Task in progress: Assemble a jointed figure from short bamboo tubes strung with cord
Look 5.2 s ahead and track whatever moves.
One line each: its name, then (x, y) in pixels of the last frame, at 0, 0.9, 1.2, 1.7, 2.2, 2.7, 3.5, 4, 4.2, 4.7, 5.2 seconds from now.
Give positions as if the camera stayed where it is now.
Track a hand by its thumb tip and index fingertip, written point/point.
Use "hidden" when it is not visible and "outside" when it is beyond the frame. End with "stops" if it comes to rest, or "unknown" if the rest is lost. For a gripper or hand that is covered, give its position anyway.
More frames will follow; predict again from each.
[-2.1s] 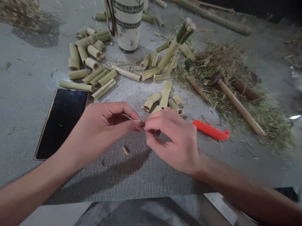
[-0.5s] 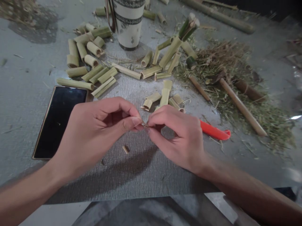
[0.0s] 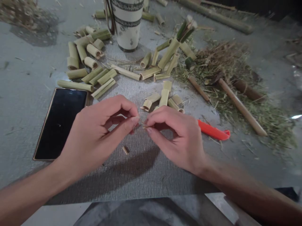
left hand: (135, 117)/(137, 122) (142, 120)/(128, 142) (144, 121)/(131, 143) (146, 121)/(139, 140) (148, 121)/(141, 143) (147, 119)/(135, 142) (151, 124)/(135, 146) (151, 119)/(133, 139) (149, 119)/(132, 138) (143, 120)/(131, 140) (139, 119)/(124, 141)
right hand: (150, 126)/(149, 132) (150, 129)/(149, 130) (147, 127)/(147, 134) (149, 128)/(149, 134) (148, 129)/(150, 138) (149, 134)/(152, 141) (149, 138)/(153, 141) (147, 135)/(149, 140) (150, 133)/(147, 137) (145, 137)/(145, 133) (151, 131)/(147, 134)

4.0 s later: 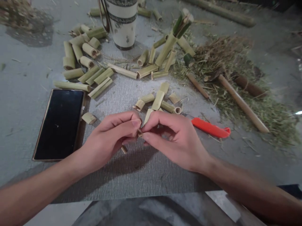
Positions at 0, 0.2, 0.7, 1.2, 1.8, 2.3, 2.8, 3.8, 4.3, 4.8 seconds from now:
strung bamboo tube figure: (157, 104) (157, 103) (158, 103) (160, 103) (160, 103) (160, 102) (161, 97) (155, 100) (159, 98) (158, 101)
left hand: (147, 118)/(129, 138) (145, 118)/(128, 137) (139, 119)/(127, 140) (135, 118)/(120, 140) (120, 131)/(111, 145) (131, 135)/(123, 139) (129, 137)/(127, 137) (136, 141)/(135, 130) (142, 124)/(138, 129) (142, 124)/(138, 125)
right hand: (143, 134)/(145, 139) (147, 132)/(144, 136) (142, 136)/(143, 132) (149, 130)/(144, 133) (143, 135)/(142, 128) (145, 129)/(141, 131) (147, 131)/(141, 125) (156, 119)/(148, 118) (162, 113)/(155, 112) (164, 112)/(162, 110)

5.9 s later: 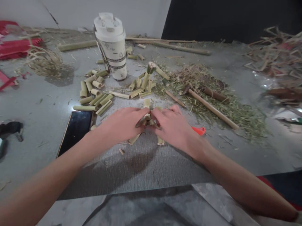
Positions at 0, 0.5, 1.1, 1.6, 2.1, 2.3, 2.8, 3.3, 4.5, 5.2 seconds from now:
red utility knife: (198, 131) (182, 127) (189, 128) (142, 158) (152, 150) (154, 148) (155, 140) (149, 138) (166, 110) (178, 119)
left hand: (142, 123)/(144, 119) (118, 145)/(119, 146) (119, 145)/(121, 149) (123, 148)/(125, 152) (124, 148)/(125, 155) (127, 148)/(126, 154) (129, 147)/(127, 153) (128, 140)/(128, 148) (126, 138)/(129, 146) (98, 141)/(103, 138)
right hand: (150, 125)/(154, 123) (178, 129)/(182, 125) (185, 134)/(181, 128) (148, 163)/(138, 150) (164, 154)/(150, 152) (159, 151)/(151, 149) (157, 142)/(146, 142) (155, 140)/(144, 134) (165, 115)/(164, 104) (180, 120)/(179, 115)

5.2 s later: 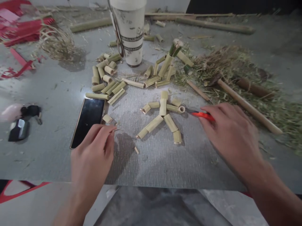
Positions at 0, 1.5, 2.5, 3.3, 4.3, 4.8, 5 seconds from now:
red utility knife: (202, 115) (215, 119) stops
left hand: (110, 132)/(115, 129) (134, 138)/(137, 143) (133, 142)/(134, 148) (132, 140)/(134, 146) (142, 139)/(138, 139) (143, 138)/(141, 136) (139, 139)/(140, 140)
right hand: (203, 116)/(201, 111) (143, 135)/(143, 139) (142, 138)/(140, 140) (146, 136)/(142, 137) (162, 122)/(151, 122) (168, 123)/(161, 127) (156, 131)/(149, 135)

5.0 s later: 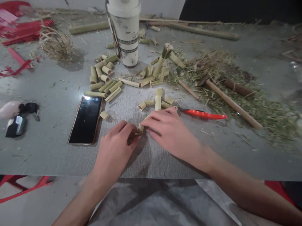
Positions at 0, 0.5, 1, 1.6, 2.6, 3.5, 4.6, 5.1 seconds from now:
left hand: (135, 135)/(136, 135) (130, 132)/(137, 135) (141, 131)/(138, 132) (137, 136)/(140, 133) (137, 134)/(141, 136) (138, 135)/(138, 140) (139, 137)/(141, 137) (138, 138)/(140, 134)
right hand: (150, 126)/(144, 130) (152, 125)/(141, 129) (163, 120)/(159, 115) (151, 130)/(148, 124) (151, 127)/(147, 130) (150, 129)/(147, 132) stops

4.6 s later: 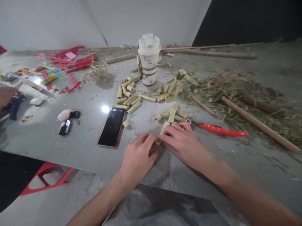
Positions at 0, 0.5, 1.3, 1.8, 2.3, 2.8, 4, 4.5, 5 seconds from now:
left hand: (153, 146)/(156, 146) (153, 147)/(155, 143) (154, 147)/(156, 139) (165, 136)/(170, 124) (155, 138)/(163, 128) (155, 146)/(158, 128) (150, 144)/(156, 132) (147, 145)/(151, 134) (151, 155)/(156, 137)
right hand: (164, 139)/(161, 142) (164, 139)/(161, 142) (162, 141)/(160, 141) (177, 129)/(174, 123) (178, 129)/(175, 126) (178, 129)/(175, 126) (179, 126)/(176, 127) (178, 126)/(177, 129) (157, 155)/(152, 147)

